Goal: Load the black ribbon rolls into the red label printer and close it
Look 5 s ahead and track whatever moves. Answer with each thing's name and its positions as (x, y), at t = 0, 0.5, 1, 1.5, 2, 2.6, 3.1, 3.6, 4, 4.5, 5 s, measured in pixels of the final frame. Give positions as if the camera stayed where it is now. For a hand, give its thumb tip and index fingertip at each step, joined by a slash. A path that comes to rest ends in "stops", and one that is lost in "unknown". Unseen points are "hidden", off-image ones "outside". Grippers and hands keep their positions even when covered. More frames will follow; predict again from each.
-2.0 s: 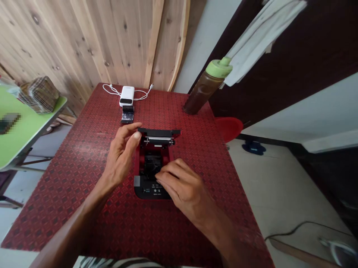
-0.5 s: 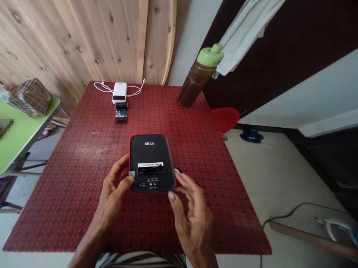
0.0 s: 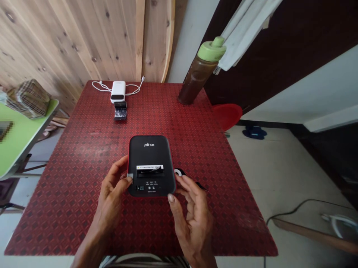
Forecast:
black ribbon roll with white core: hidden (148, 158) (146, 157) (145, 155) (182, 147) (174, 144) stops
black ribbon roll with white core: (178, 173) (178, 173) (178, 173) (178, 173) (178, 173) (178, 173) (178, 175) (179, 170) (142, 158) (145, 159) (142, 161)
right hand: (172, 195)/(182, 177) (174, 193)/(182, 175) (149, 155)/(142, 157) (149, 153)/(141, 151) (177, 152)/(179, 143) (169, 148)/(172, 144) (180, 177)/(173, 169) (179, 175)/(168, 161) (153, 158)/(145, 162) (151, 157)/(144, 161) (154, 166)/(143, 172)

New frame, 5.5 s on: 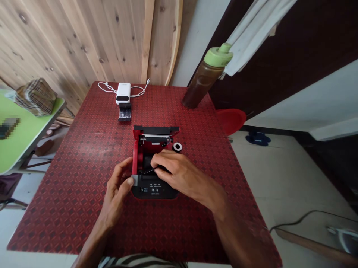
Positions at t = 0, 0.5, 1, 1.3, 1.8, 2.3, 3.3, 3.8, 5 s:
black ribbon roll with white core: (149, 163) (152, 165) hidden hidden hidden hidden hidden hidden (150, 155)
left hand: (131, 175)/(132, 159) (134, 132)/(139, 125) (139, 158)/(133, 144) (139, 165)/(135, 150) (139, 165)/(136, 150) (138, 163)/(136, 150) (136, 170)/(134, 155) (136, 173)/(134, 160) (132, 178)/(133, 162)
right hand: (156, 164)/(155, 174) (162, 177)/(155, 181) (161, 180)/(155, 180) (159, 178)/(154, 181) (158, 175)/(152, 173) (159, 175)/(150, 177) (173, 186)/(168, 177) (166, 197)/(177, 176) (161, 154)/(161, 149)

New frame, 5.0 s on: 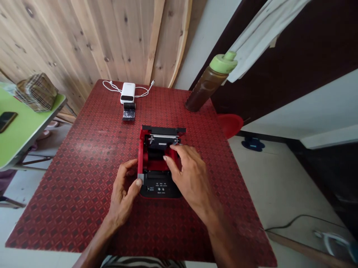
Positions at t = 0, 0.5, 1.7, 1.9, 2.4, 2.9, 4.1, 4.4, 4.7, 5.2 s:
black ribbon roll with white core: (182, 149) (182, 149) (182, 149) (182, 149) (182, 149) (182, 149) (178, 162) (155, 159) stops
black ribbon roll with white core: (157, 155) (157, 154) (154, 158) (153, 157) (212, 161) (185, 178) hidden hidden hidden hidden
right hand: (167, 155)/(167, 150) (166, 154)/(161, 155) (157, 157)/(152, 159) (156, 156)/(151, 155) (201, 166)/(202, 158) (184, 182)/(180, 176) (182, 169)/(177, 160) (162, 162)/(155, 162) (160, 157)/(153, 161) (162, 160)/(150, 161)

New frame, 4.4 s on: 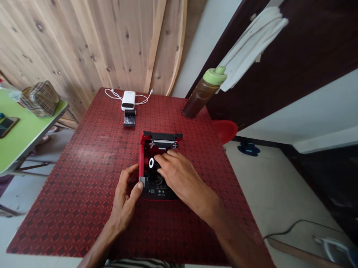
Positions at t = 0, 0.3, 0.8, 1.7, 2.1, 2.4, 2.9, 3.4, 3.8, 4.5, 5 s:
left hand: (141, 179)/(140, 165) (141, 180)/(140, 166) (140, 179)/(140, 166) (136, 159)/(133, 147) (147, 147)/(147, 150) (147, 166)/(138, 151) (148, 167)/(143, 153) (145, 178)/(140, 162) (144, 177)/(140, 162) (144, 177)/(140, 162) (142, 181)/(141, 162)
right hand: (162, 165)/(155, 166) (160, 161)/(153, 165) (162, 164)/(151, 165) (169, 171)/(161, 177) (173, 187)/(161, 183) (171, 184)/(162, 183) (169, 183)/(161, 182) (181, 196)/(190, 179) (178, 199)/(193, 183) (186, 189)/(186, 177) (155, 162)/(146, 163)

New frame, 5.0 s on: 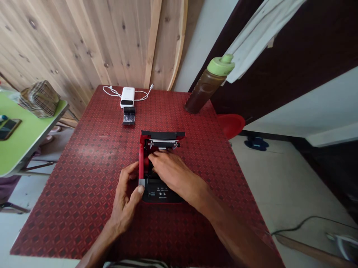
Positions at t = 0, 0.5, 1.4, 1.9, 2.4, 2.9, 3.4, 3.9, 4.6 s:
black ribbon roll with white core: (153, 162) (158, 166) (183, 152) stops
black ribbon roll with white core: (188, 180) (188, 180) (188, 180) (189, 182) (183, 178) (153, 163) (155, 167) (158, 168) hidden
left hand: (140, 183)/(140, 163) (141, 183)/(139, 163) (141, 182)/(139, 163) (141, 182)/(139, 163) (141, 183)/(139, 163) (141, 183)/(138, 164) (141, 183)/(138, 164) (134, 166)/(133, 149) (146, 168)/(137, 151)
right hand: (155, 163)/(146, 164) (162, 167)/(156, 166) (180, 157)/(182, 152) (190, 187)/(181, 175) (185, 179)/(176, 169) (158, 162)/(155, 167) (166, 169)/(151, 174) (167, 173)/(162, 183) (178, 188)/(167, 191)

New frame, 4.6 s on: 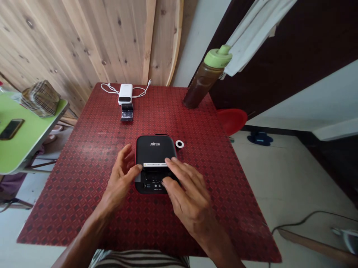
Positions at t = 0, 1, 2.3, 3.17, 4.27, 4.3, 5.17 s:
black ribbon roll with white core: (179, 145) (179, 145) (179, 145) (179, 145) (179, 145) (179, 145) (188, 145)
black ribbon roll with white core: hidden hidden (154, 152) hidden (184, 176) stops
left hand: (142, 161)/(134, 145) (140, 173)/(137, 156) stops
right hand: (172, 180)/(162, 183) (181, 192)/(183, 178) (179, 159)/(170, 152) unknown

